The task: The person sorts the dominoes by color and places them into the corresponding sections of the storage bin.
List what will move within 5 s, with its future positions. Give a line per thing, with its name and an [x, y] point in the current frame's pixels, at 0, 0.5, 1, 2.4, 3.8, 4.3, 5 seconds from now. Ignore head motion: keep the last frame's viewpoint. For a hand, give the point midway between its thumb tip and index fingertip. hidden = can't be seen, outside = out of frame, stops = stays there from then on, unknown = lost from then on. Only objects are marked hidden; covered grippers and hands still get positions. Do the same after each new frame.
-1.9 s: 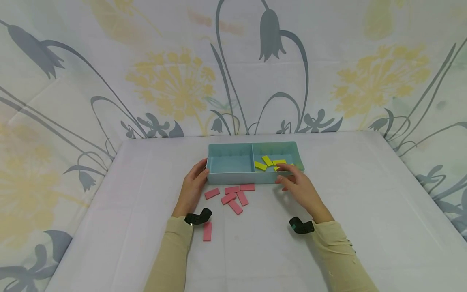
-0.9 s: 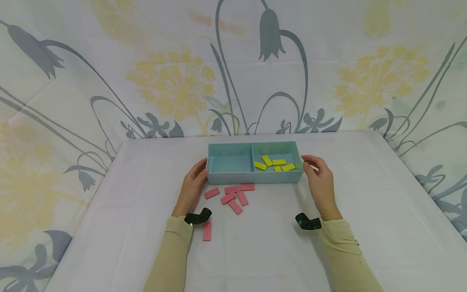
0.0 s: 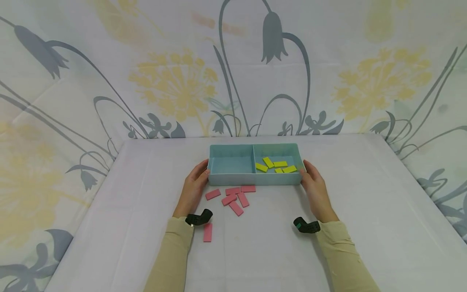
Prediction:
pink domino: [208, 233] [208, 233] [208, 233] [208, 233] [213, 229] [211, 231] [220, 212]
left hand: [211, 165] [210, 165] [209, 168] [207, 202] [217, 226] [216, 225] [224, 209]

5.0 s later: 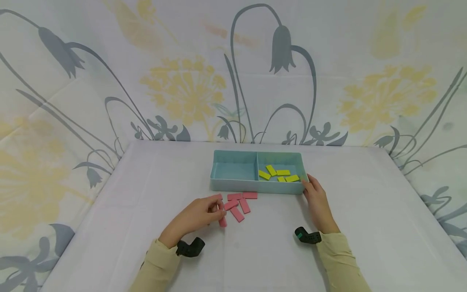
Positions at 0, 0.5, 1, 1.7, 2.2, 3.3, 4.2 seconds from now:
pink domino: [222, 217] [226, 193] [232, 181] [238, 170] [239, 171] [246, 171] [248, 172]
left hand: [226, 213] [231, 192] [232, 182] [240, 171] [243, 172] [245, 171] [238, 170]

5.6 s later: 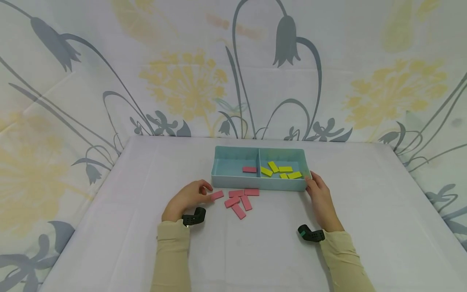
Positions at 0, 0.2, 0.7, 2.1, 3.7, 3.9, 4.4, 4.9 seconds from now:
pink domino: [216, 195] [216, 195] [217, 196] [218, 191] [222, 173] [223, 171] [230, 167] [237, 168]
left hand: [214, 195] [217, 197] [216, 197] [219, 190] [222, 169] [223, 168] [231, 168] [239, 169]

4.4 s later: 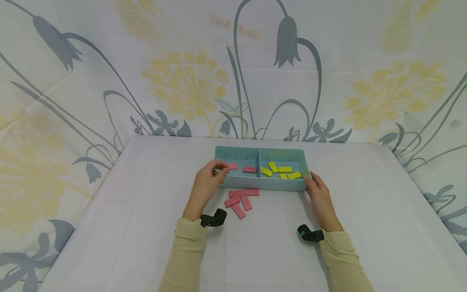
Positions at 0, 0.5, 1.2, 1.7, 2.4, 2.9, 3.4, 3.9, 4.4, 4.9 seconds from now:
left hand: [231, 168] [239, 169] [242, 168] [242, 169] [241, 168] [239, 169] [240, 176] [244, 185] [241, 189] [237, 191]

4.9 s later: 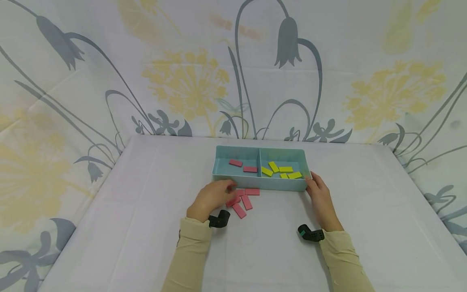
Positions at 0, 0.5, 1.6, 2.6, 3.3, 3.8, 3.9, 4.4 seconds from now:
pink domino: [239, 192] [240, 198] [238, 203] [241, 201] [240, 198] [241, 192] [240, 191] [238, 184]
left hand: [238, 190] [242, 199] [238, 202] [243, 201] [242, 196] [241, 186] [240, 186] [240, 183]

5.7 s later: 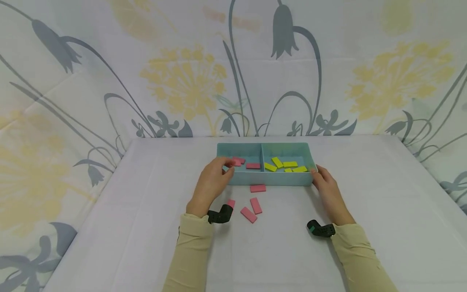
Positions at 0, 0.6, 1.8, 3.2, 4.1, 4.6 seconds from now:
left hand: [237, 166] [238, 165] [238, 167] [242, 165] [249, 177] [254, 184]

